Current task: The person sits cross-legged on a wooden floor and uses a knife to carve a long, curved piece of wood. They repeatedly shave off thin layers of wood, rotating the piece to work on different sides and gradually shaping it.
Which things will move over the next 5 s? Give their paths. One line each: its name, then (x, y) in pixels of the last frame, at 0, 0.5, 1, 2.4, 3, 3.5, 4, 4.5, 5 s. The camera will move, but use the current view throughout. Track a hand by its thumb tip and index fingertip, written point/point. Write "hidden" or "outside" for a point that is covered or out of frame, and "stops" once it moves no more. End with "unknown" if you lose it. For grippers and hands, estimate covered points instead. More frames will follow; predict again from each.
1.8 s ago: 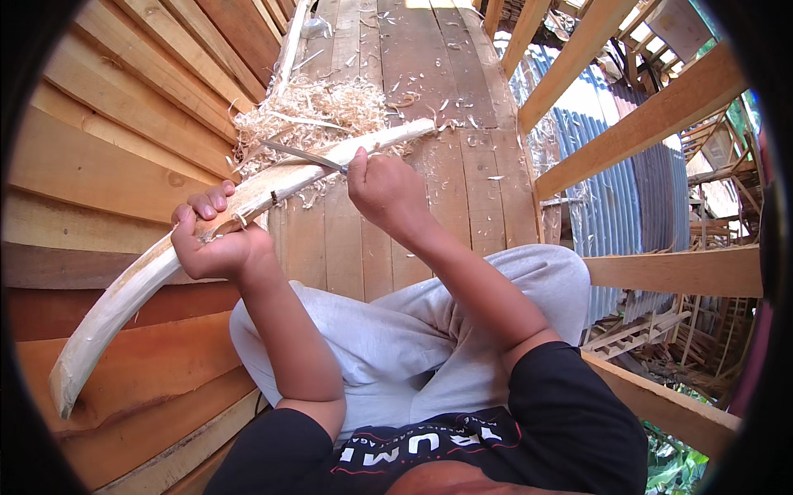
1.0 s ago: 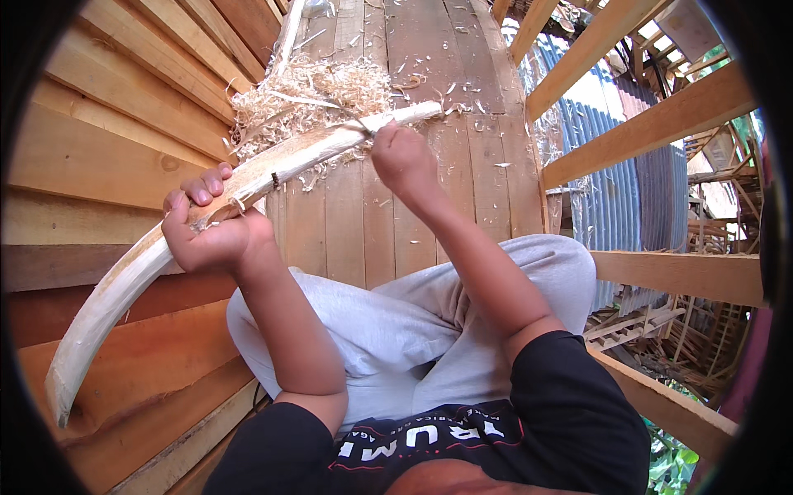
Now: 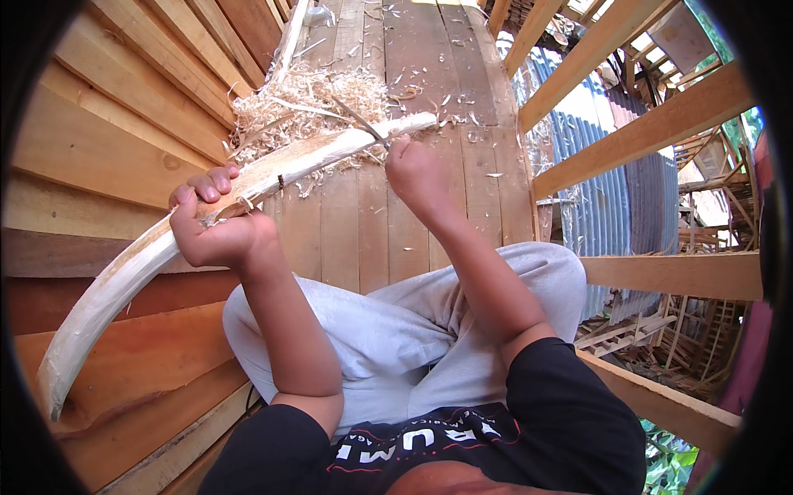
carving knife: (372, 132) (377, 126) (428, 122) (337, 153) (401, 129) (382, 132) (405, 126) (418, 108) (409, 112)
left hand: (188, 192)/(196, 200) (192, 190)/(195, 193) (193, 188)/(197, 194) (195, 198)/(196, 201) (200, 193)/(200, 193) (198, 196)/(196, 194) (202, 191)/(201, 192) (202, 181)/(201, 185) (225, 196)/(217, 197)
right hand: (403, 136)/(402, 161) (408, 135)/(408, 157) (439, 133)/(434, 154) (388, 139)/(393, 166) (421, 129)/(420, 156) (406, 135)/(410, 164) (424, 123)/(422, 153) (432, 122)/(423, 131) (407, 128)/(414, 156)

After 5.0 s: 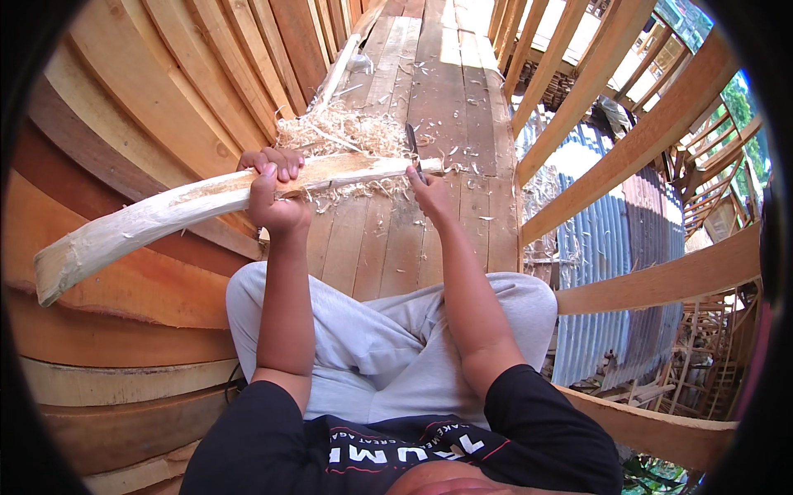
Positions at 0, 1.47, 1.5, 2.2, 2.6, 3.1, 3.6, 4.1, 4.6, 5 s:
long curved piece of pale wood: (285, 177) (238, 205) (236, 205) (232, 223) (232, 222) (227, 225) (219, 225) (222, 223) (202, 231) (218, 231)
carving knife: (415, 156) (404, 169) (405, 168) (413, 155) (419, 156) (417, 165) (417, 155) (426, 150) (514, 186) (435, 147)
left hand: (271, 171)/(264, 172) (196, 201)/(200, 204) (193, 202)/(197, 205) (182, 225)/(187, 227) (183, 225)/(189, 224) (177, 227)/(183, 226) (168, 231)/(175, 230) (169, 229)/(177, 231) (148, 238)/(157, 239) (168, 228)/(175, 223)
right hand: (411, 168)/(415, 193) (410, 166)/(425, 197) (411, 166)/(426, 197) (414, 160)/(423, 196) (424, 159)/(424, 197) (423, 161)/(432, 196) (419, 160)/(426, 195) (434, 154)/(440, 189) (529, 180)/(501, 186) (437, 160)/(452, 140)

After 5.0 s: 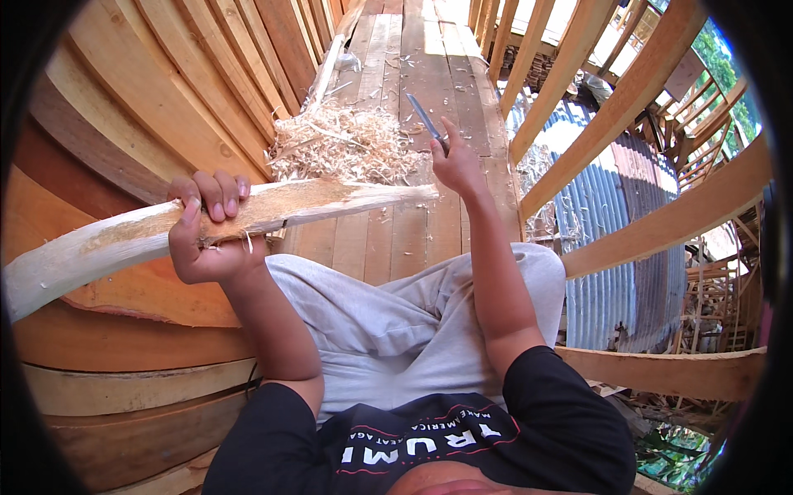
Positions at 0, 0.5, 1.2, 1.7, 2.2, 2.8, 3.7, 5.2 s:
long curved piece of pale wood: (238, 210) (228, 202) (195, 218) (195, 216) (202, 216) (209, 213) (292, 182) outside
carving knife: (432, 130) (416, 148) (435, 239) (407, 226) (410, 196) (439, 170) (420, 165) hidden
left hand: (189, 209)/(194, 206) (181, 203)/(187, 209) (142, 228)/(151, 231) (141, 229)/(151, 229) (148, 226)/(157, 227) (160, 221)/(166, 220) (283, 190)/(274, 170) (345, 199)/(347, 161)
right hand: (435, 142)/(448, 123) (426, 162)/(427, 159) (454, 222)/(449, 219) (429, 220)/(423, 213) (422, 207)/(419, 200) (449, 179)/(450, 183) (420, 173)/(424, 189) outside

